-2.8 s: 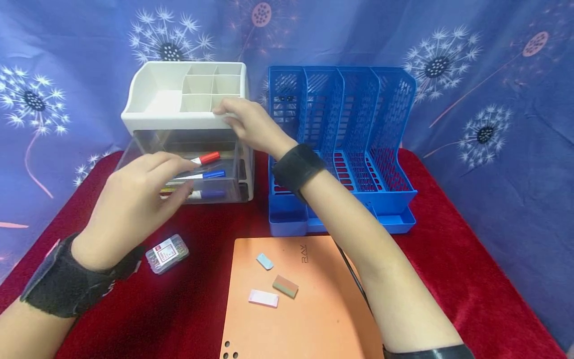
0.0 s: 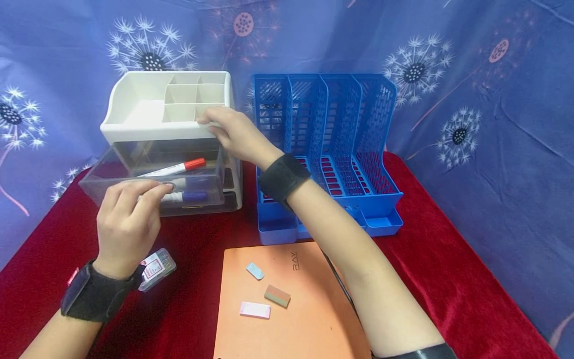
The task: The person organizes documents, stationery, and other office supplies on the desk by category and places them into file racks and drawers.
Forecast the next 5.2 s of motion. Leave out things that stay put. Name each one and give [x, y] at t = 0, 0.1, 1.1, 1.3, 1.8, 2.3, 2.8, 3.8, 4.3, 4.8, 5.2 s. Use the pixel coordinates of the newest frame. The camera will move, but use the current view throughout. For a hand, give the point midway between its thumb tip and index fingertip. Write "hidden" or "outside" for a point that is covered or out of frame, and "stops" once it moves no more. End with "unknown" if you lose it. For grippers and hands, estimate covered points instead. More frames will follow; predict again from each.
clear plastic drawer with gold handle containing markers: [161, 176] [160, 176] [166, 168] [170, 166] [173, 160] [177, 155] [177, 153] stops
left hand: [158, 189] [157, 188] [172, 173] [175, 169] [176, 159] [178, 153] [179, 149] [188, 172] [191, 179] stops

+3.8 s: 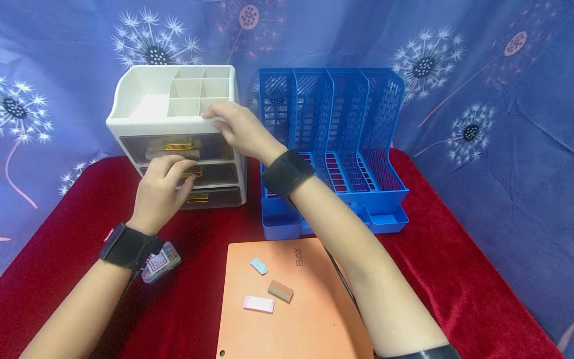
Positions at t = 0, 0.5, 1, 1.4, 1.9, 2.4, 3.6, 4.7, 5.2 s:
clear divided plastic drawer with gold handle: [192, 175] [195, 175] [195, 175] [194, 177] [190, 184] [186, 191] [182, 203] stops
left hand: [193, 169] [196, 175] [196, 171] [195, 175] [194, 188] [191, 204] [187, 227] [199, 231] [240, 251]

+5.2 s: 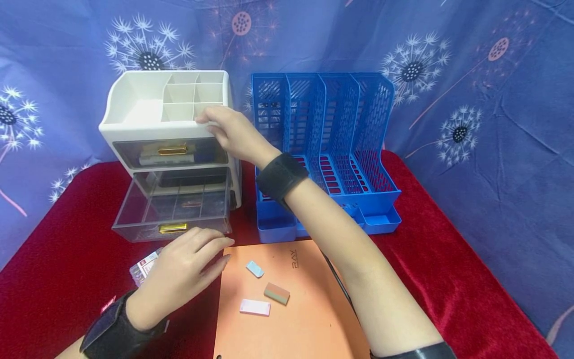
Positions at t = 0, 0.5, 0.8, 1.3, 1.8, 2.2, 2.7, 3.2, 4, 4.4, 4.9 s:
pink and white eraser: [255, 308] [255, 308] [255, 308] [263, 308] [263, 309] [261, 308] [262, 308] [257, 298] [236, 269] [219, 248] [191, 216]
left hand: [234, 253] [260, 287] [268, 306] [267, 307] [267, 313] [264, 313] [265, 312] [264, 304] [242, 272] [225, 251] [197, 221]

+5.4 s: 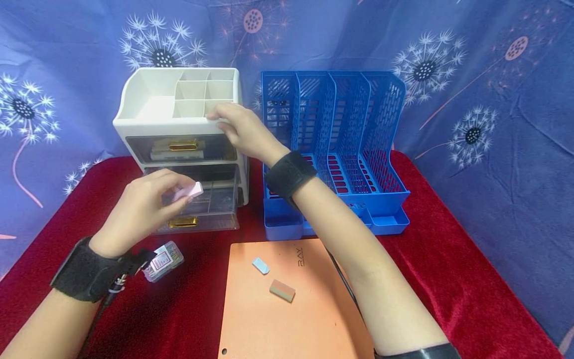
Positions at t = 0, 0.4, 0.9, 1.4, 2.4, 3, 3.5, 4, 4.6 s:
pink and white eraser: [189, 191] [185, 187] [188, 192] [188, 202] stops
left hand: [194, 195] [190, 191] [191, 194] [190, 204] [191, 198] [199, 192] [253, 238] [285, 299] [288, 303]

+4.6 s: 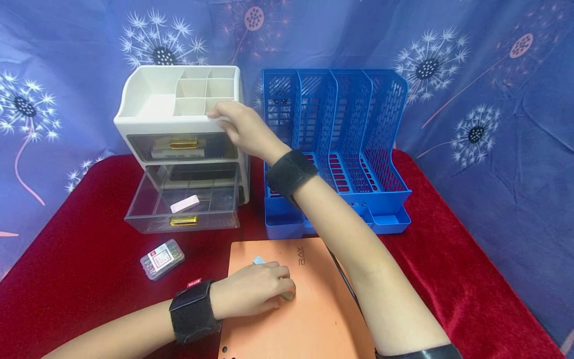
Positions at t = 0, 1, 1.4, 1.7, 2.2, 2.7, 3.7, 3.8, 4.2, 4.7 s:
brown and green eraser: [287, 294] [287, 293] [287, 295] [284, 291] [268, 265] [238, 223] [200, 189] [195, 187] [181, 186] [179, 190]
left hand: [288, 302] [293, 296] [293, 300] [290, 297] [271, 267] [243, 227] [203, 192] [197, 191] [182, 189] [182, 191]

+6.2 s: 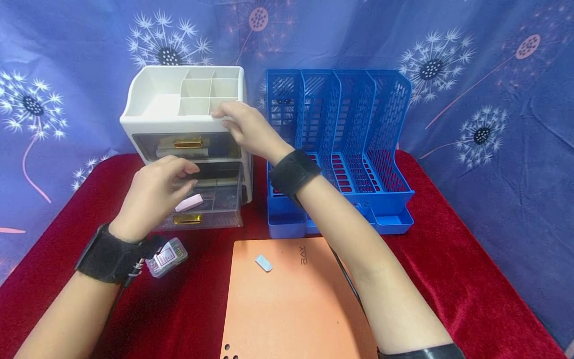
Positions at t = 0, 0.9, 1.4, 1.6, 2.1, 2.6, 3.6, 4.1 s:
small light blue eraser: [264, 263] [264, 263] [264, 263] [264, 263] [268, 266] [269, 266] [267, 255] [244, 217]
left hand: [196, 178] [253, 230] [273, 268] [273, 271] [276, 271] [277, 272] [271, 259] [251, 221]

